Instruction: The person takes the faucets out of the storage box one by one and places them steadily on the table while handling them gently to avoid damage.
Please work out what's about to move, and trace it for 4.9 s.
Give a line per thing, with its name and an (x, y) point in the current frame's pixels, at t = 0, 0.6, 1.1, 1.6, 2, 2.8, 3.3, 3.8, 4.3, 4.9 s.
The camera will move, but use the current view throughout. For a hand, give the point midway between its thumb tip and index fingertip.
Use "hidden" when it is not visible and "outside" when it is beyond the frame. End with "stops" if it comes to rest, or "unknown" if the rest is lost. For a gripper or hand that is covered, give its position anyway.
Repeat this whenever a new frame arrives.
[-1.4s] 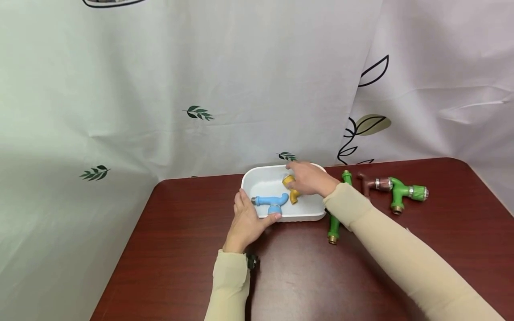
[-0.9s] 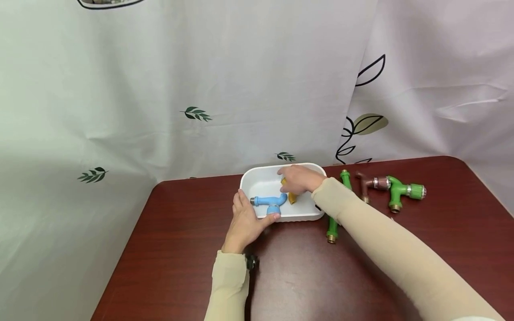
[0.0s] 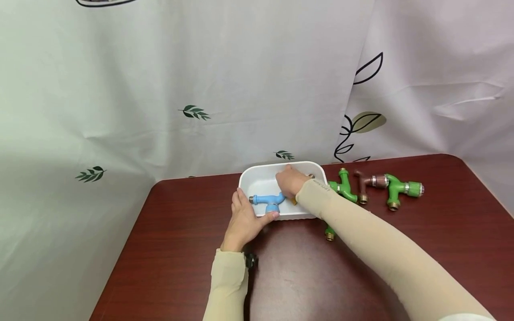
yellow faucet: (294, 200) (297, 201) (298, 197) (300, 196) (300, 194) (297, 188) (302, 186) (309, 185) (316, 184) (323, 184)
right hand: (282, 186) (282, 187) (281, 184) (284, 183) (286, 184) (289, 183) (297, 181) (305, 182) (315, 183) (327, 186)

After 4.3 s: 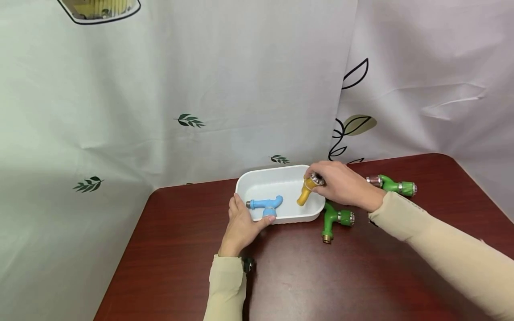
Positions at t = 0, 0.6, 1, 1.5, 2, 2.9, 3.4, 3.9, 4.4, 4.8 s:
yellow faucet: (308, 186) (316, 186) (321, 188) (331, 192) (343, 198) (360, 212) (367, 222) (369, 230) stops
right hand: (309, 185) (321, 188) (331, 189) (344, 197) (358, 205) (379, 221) (385, 232) (387, 240) stops

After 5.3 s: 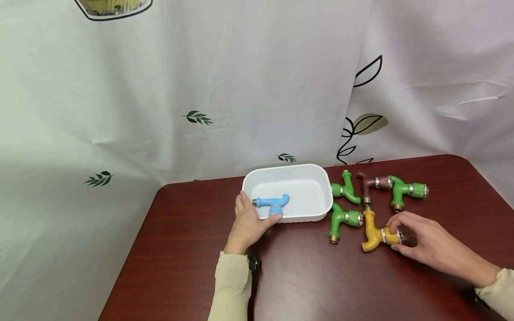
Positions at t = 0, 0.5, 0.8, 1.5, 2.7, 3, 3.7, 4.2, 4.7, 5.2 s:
right hand: (393, 244) (389, 244) (388, 245) (385, 243) (369, 224) (357, 216) (328, 212) (308, 215) (292, 218) (281, 219)

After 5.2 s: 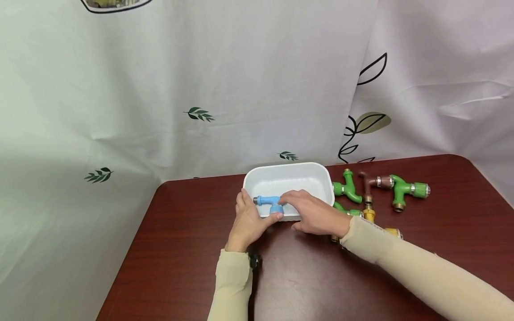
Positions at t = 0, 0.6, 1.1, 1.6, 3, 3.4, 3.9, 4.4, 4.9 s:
light blue faucet: (274, 202) (274, 200) (277, 198) (287, 193) (294, 193) (294, 190) (295, 188) (297, 185) (301, 183)
right hand: (283, 217) (279, 219) (279, 218) (287, 204) (302, 200) (302, 198) (303, 196) (302, 192) (307, 186)

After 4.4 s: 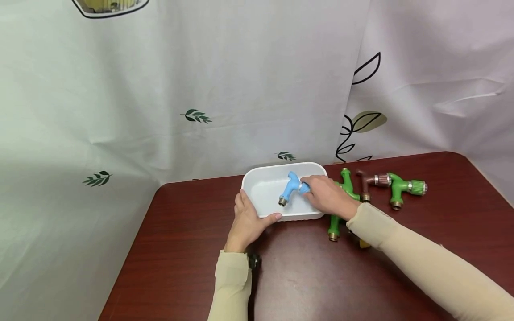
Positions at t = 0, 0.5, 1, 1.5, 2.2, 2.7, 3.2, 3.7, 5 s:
light blue faucet: (295, 185) (299, 183) (304, 183) (316, 183) (330, 186) (344, 189) (358, 192) (375, 199) (414, 220)
right hand: (300, 191) (305, 186) (311, 185) (323, 186) (338, 188) (354, 192) (368, 195) (385, 201) (426, 224)

